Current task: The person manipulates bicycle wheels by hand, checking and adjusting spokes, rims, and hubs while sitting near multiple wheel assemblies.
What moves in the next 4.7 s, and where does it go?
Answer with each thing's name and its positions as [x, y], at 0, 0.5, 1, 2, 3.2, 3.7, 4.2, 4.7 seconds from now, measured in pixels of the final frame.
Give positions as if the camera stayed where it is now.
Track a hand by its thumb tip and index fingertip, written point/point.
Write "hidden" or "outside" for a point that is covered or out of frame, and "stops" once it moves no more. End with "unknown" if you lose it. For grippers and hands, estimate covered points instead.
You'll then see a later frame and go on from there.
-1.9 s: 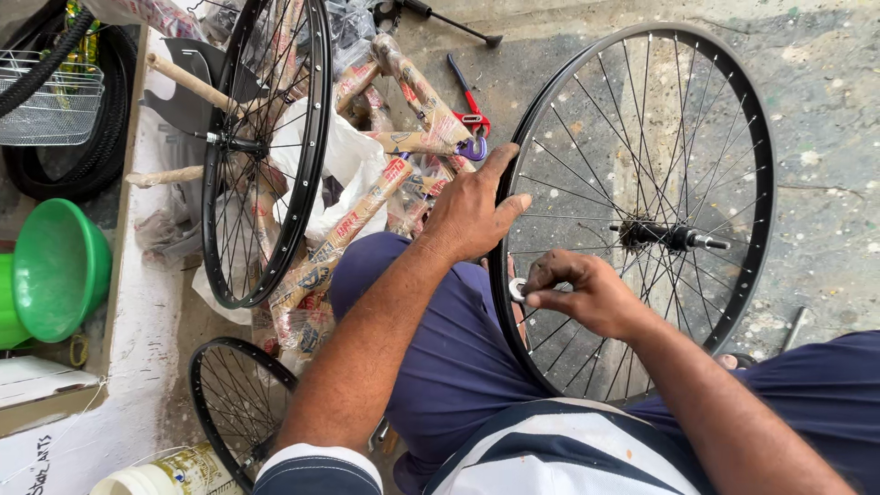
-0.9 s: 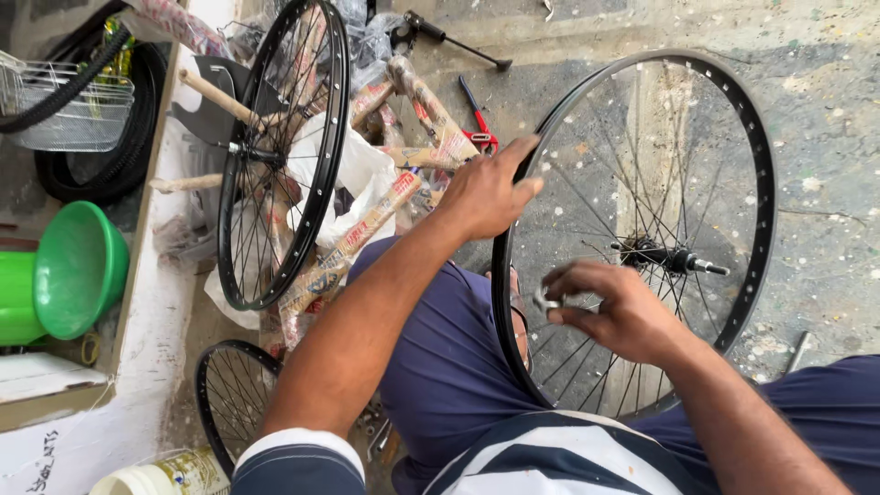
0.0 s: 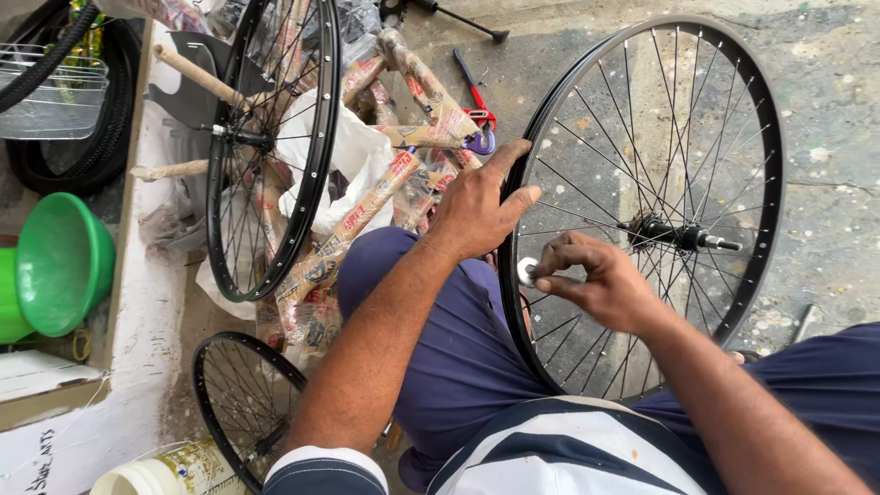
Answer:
black spoked bicycle wheel: [642, 216] [646, 216] [647, 214] [652, 216] [662, 221] [662, 219] [661, 216] [658, 212]
right hand: [517, 294]/[519, 269] [528, 290]/[541, 267] [530, 286]/[530, 255] [532, 282]/[541, 256] [532, 291]/[530, 284] [528, 302]/[524, 271] stops

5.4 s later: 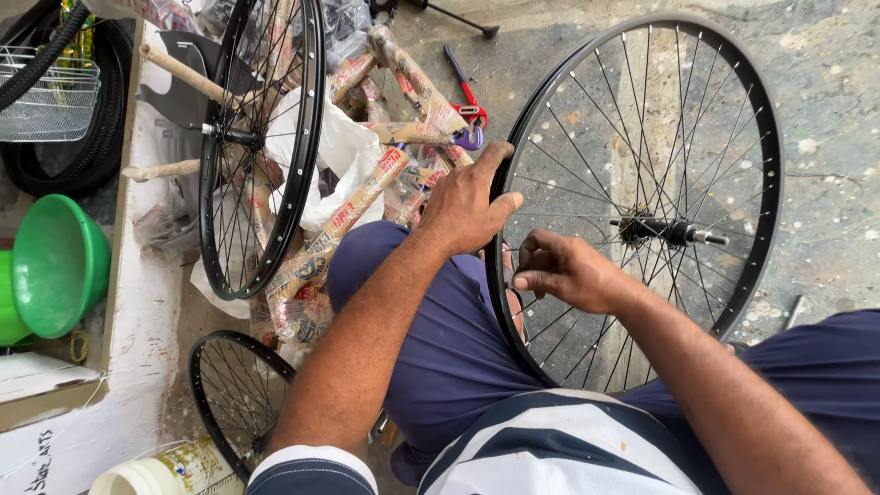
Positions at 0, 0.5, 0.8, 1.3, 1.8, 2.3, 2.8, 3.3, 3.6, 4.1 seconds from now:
small round metal spoke wrench: [518, 279] [516, 283] [512, 279] [517, 277] [508, 273] [531, 273] [509, 257] [516, 257] stops
left hand: [520, 198]/[506, 146] [517, 199]/[506, 148] [521, 196]/[509, 144] [522, 194]/[511, 143] [524, 190]/[508, 138] [535, 164]/[526, 101] [521, 193]/[505, 134] [522, 193]/[507, 130] stops
right hand: [514, 281]/[523, 273] [513, 301]/[506, 265] [509, 285]/[509, 262] [509, 300]/[503, 262] [513, 285]/[515, 275] [538, 291]/[542, 273] [522, 263]/[517, 255] [506, 283]/[504, 246] [511, 275]/[516, 251] [509, 283]/[507, 254]

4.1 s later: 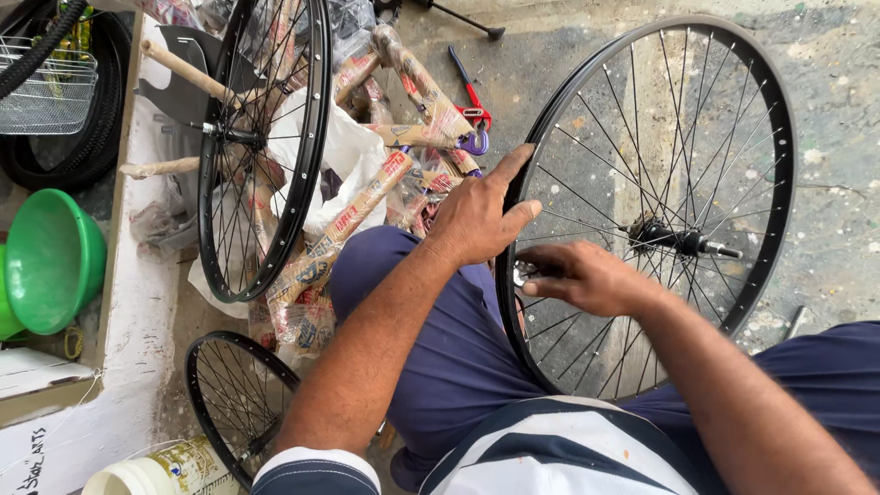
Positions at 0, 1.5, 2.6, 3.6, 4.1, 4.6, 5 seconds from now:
left hand: [538, 207]/[523, 142] [540, 193]/[526, 139] [539, 178]/[527, 118] [527, 181]/[514, 128] [528, 183]/[519, 128] [531, 178]/[518, 120] [534, 177]/[523, 120]

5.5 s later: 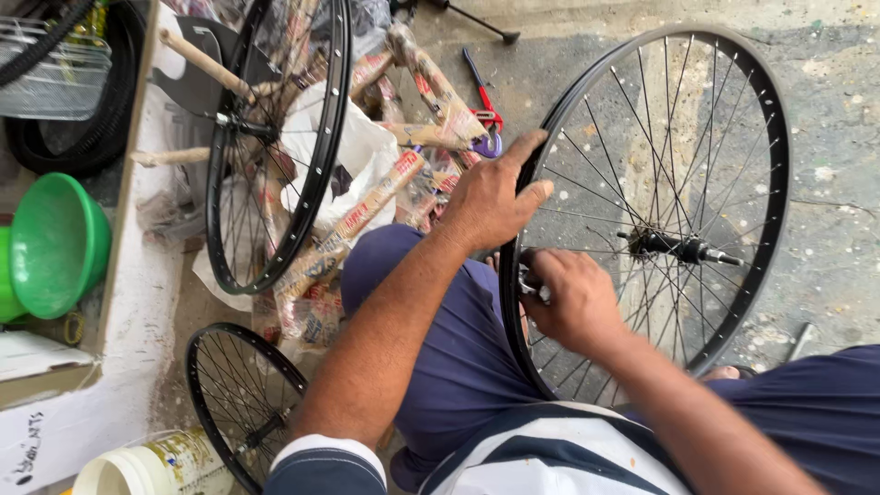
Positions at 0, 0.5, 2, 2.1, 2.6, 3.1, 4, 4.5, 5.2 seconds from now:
left hand: [547, 189]/[537, 134] [548, 191]/[538, 134] [528, 192]/[514, 139] [531, 191]/[516, 139] [531, 189]/[517, 137] [533, 187]/[519, 135] [536, 187]/[522, 133] [551, 153]/[531, 111] [534, 185]/[521, 132]
right hand: [525, 295]/[531, 266] [523, 307]/[519, 273] [514, 309]/[513, 273] [516, 307]/[521, 291] [531, 301]/[537, 273] [518, 310]/[518, 279] [532, 300]/[538, 290] [521, 296]/[514, 267] [542, 306]/[543, 287]

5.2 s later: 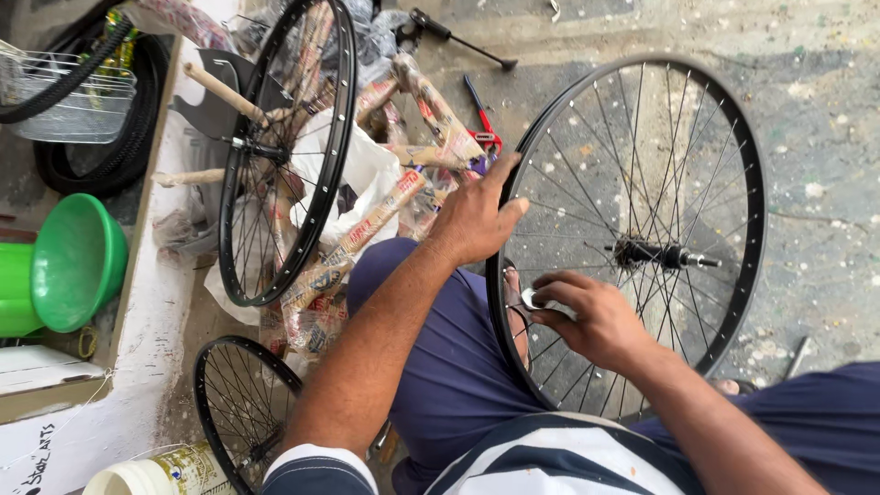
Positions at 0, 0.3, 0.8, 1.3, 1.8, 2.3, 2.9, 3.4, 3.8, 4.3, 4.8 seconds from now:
small round metal spoke wrench: [531, 298] [511, 303] [512, 306] [517, 312] [516, 306] [512, 309] [513, 309] [511, 306] [517, 309] [513, 305] [518, 299]
left hand: [524, 205]/[511, 155] [521, 198]/[509, 155] [521, 196]/[510, 155] [522, 200]/[510, 160] [522, 200]/[511, 157] [523, 198]/[512, 156] [525, 202]/[512, 155] [523, 200]/[512, 155] [524, 198]/[510, 154] [570, 120]/[559, 93] [527, 196]/[516, 150]
right hand: [533, 319]/[534, 301] [519, 307]/[518, 300] [506, 322]/[513, 306] [513, 321]/[526, 299] [507, 320]/[516, 297] [512, 317]/[512, 297] [515, 326]/[506, 295] [519, 316]/[525, 305] [515, 323]/[508, 299] [519, 307]/[518, 297] [520, 313]/[519, 298]

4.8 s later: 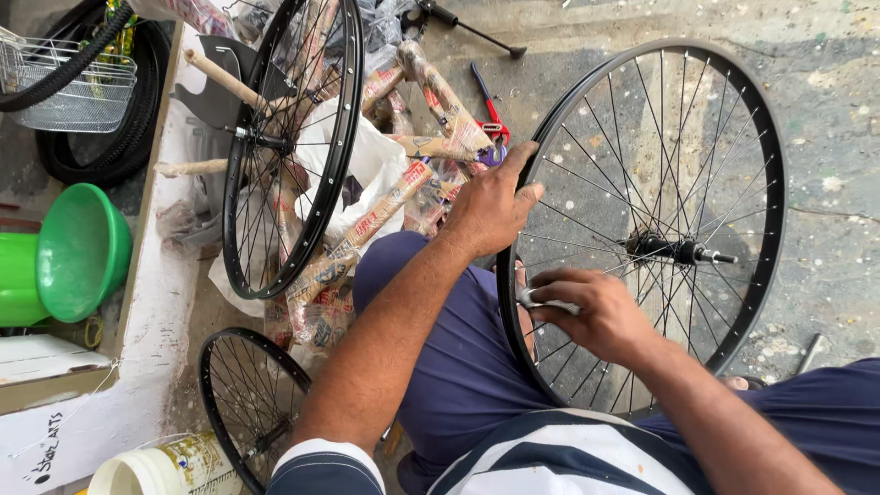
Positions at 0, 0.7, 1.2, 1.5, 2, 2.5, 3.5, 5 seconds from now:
left hand: [541, 191]/[529, 144] [532, 192]/[521, 147] [535, 190]/[525, 143] [535, 192]/[525, 143] [536, 192]/[525, 140] [534, 192]/[524, 140] [538, 178]/[529, 142] [530, 214]/[519, 163]
right hand: [531, 311]/[531, 296] [519, 318]/[527, 301] [531, 315]/[542, 298] [519, 312]/[513, 286] [524, 323]/[529, 295] [521, 325]/[517, 296] [514, 316]/[520, 291] [537, 323]/[543, 306]

